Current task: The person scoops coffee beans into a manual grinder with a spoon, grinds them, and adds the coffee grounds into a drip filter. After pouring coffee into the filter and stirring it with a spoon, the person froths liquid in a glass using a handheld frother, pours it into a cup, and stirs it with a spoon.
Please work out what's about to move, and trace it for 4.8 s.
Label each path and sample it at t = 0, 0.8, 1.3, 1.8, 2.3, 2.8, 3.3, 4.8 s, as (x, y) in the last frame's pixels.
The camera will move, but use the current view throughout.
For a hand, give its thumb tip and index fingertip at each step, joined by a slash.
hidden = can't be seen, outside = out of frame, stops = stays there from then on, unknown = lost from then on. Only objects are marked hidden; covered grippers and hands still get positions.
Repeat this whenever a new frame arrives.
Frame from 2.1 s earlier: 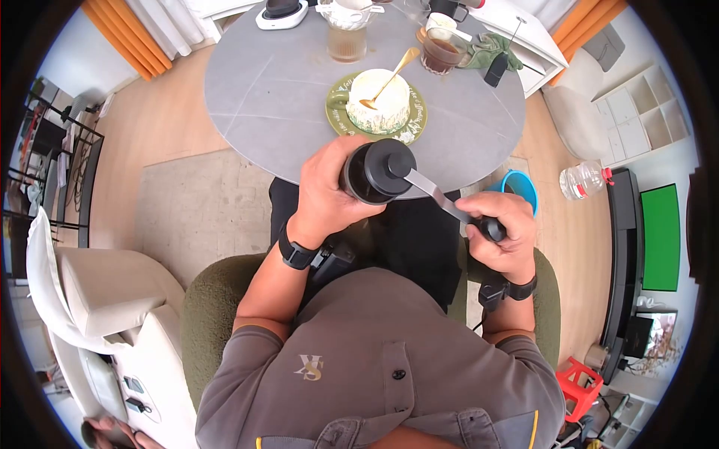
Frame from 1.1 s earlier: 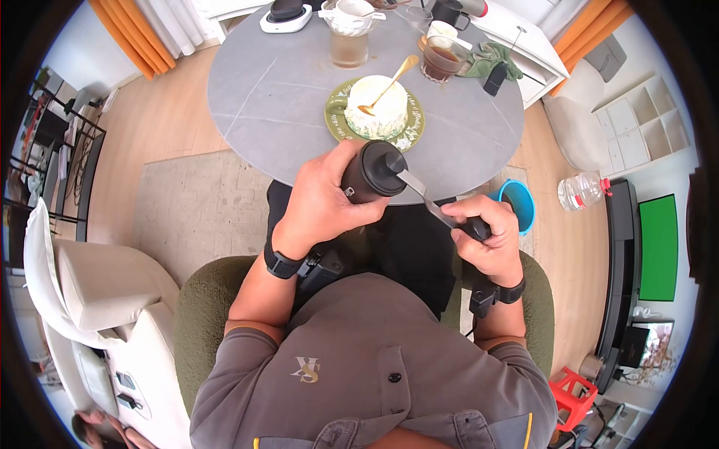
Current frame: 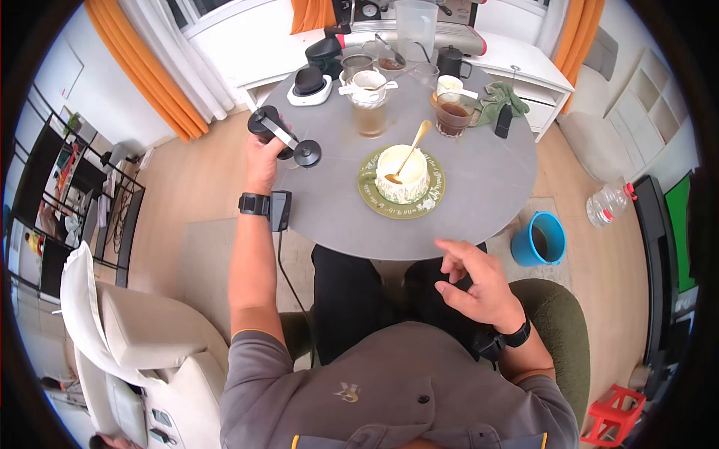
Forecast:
black manual coffee grinder with crank: (271, 130) (292, 120) stops
clear ribbed drinking glass: (453, 116) (453, 116) (455, 113) (456, 113) (447, 93) (415, 66) (396, 61) (386, 63)
left hand: (284, 133)/(278, 117) (284, 140)/(273, 117) (281, 240)/(280, 237) unknown
right hand: (440, 287)/(440, 240) (483, 221)/(491, 186) (450, 131)/(479, 98) (442, 131)/(468, 91) (436, 108)/(455, 65) (413, 87)/(411, 33) (400, 81)/(386, 29) (401, 76)/(365, 34)

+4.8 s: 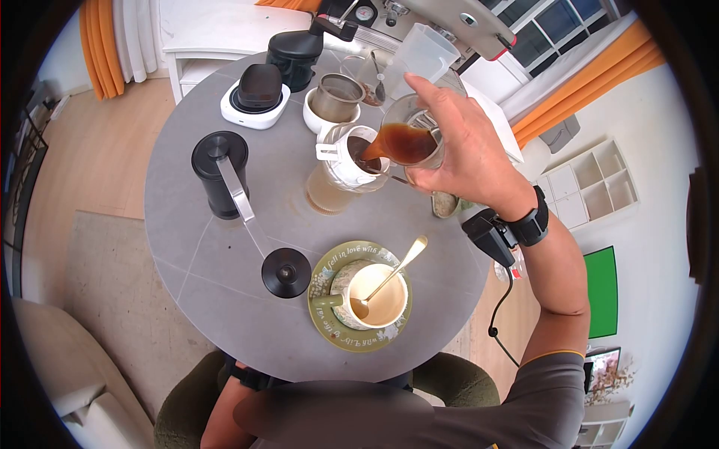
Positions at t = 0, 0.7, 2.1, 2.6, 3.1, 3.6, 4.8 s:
black manual coffee grinder with crank: (222, 174) (222, 174) (222, 174) (222, 174) (222, 173) (214, 157) (216, 157)
clear ribbed drinking glass: (411, 135) (420, 134) (438, 222) (421, 232) stops
slim silver stirring spoon: (395, 177) (395, 177) hidden hidden (401, 176) (396, 172) (397, 150)
right hand: (423, 165)/(412, 78) (411, 172)/(428, 85) (427, 245)/(466, 197) (467, 245)/(487, 205) (408, 197)/(405, 178) (405, 174)/(398, 168) (402, 148)/(384, 141)

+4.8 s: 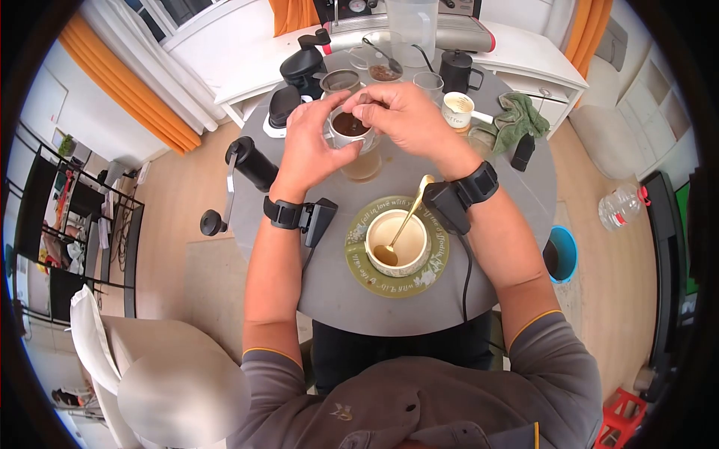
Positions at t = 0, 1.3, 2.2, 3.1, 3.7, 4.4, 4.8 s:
slim silver stirring spoon: (359, 111) (370, 94) (359, 107) (369, 104) (367, 104) hidden hidden
left hand: (357, 144)/(347, 94) (360, 145)/(331, 94) stops
right hand: (355, 109)/(345, 110) (384, 69)/(385, 81) (357, 94)/(355, 96) (374, 87)/(384, 96) (377, 100)/(387, 109) (377, 106)/(383, 108) (376, 95)/(378, 99)

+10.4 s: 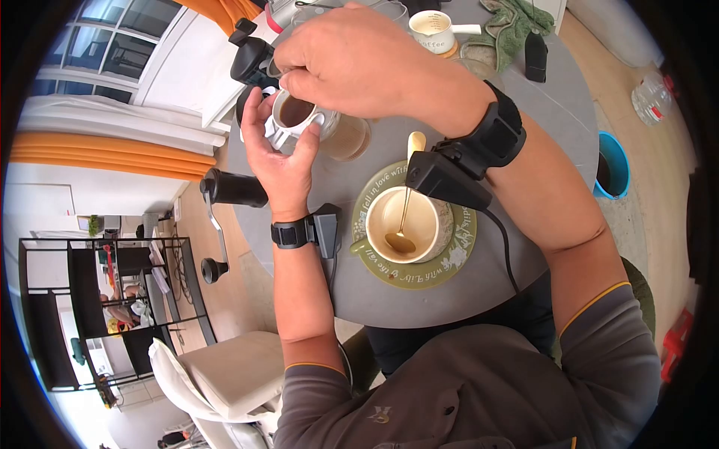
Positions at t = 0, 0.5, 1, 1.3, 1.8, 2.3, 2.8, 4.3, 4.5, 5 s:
right hand: (302, 78)/(307, 75) (290, 66)/(308, 68) (285, 74)/(294, 72) (299, 77)/(318, 76) (288, 69)/(307, 71) (302, 78)/(320, 72) (293, 70)/(311, 70) (299, 83)/(316, 79) (297, 83)/(305, 79) (294, 75)/(312, 74)

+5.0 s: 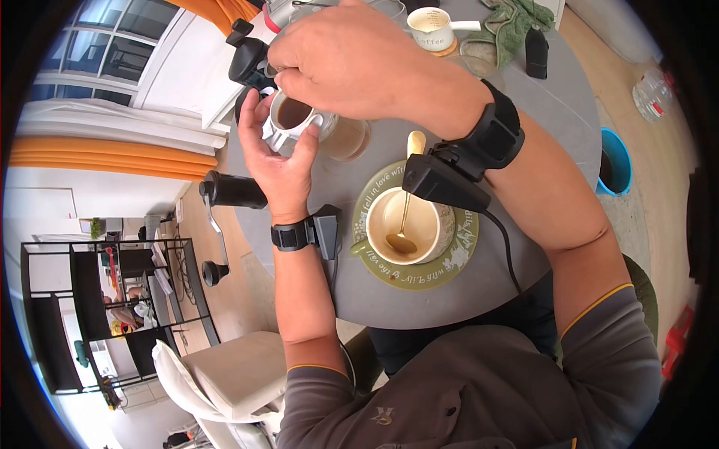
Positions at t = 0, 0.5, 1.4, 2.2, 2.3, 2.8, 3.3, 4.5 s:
slim silver stirring spoon: hidden hidden hidden (283, 93) (283, 93) (283, 94) (269, 108) (277, 104)
right hand: (290, 76)/(309, 74) (281, 71)/(298, 72) (297, 79)/(307, 77) (282, 73)/(307, 71) (284, 70)/(306, 63) (274, 80)/(296, 73) (270, 91)/(288, 90) (272, 87)/(292, 83)

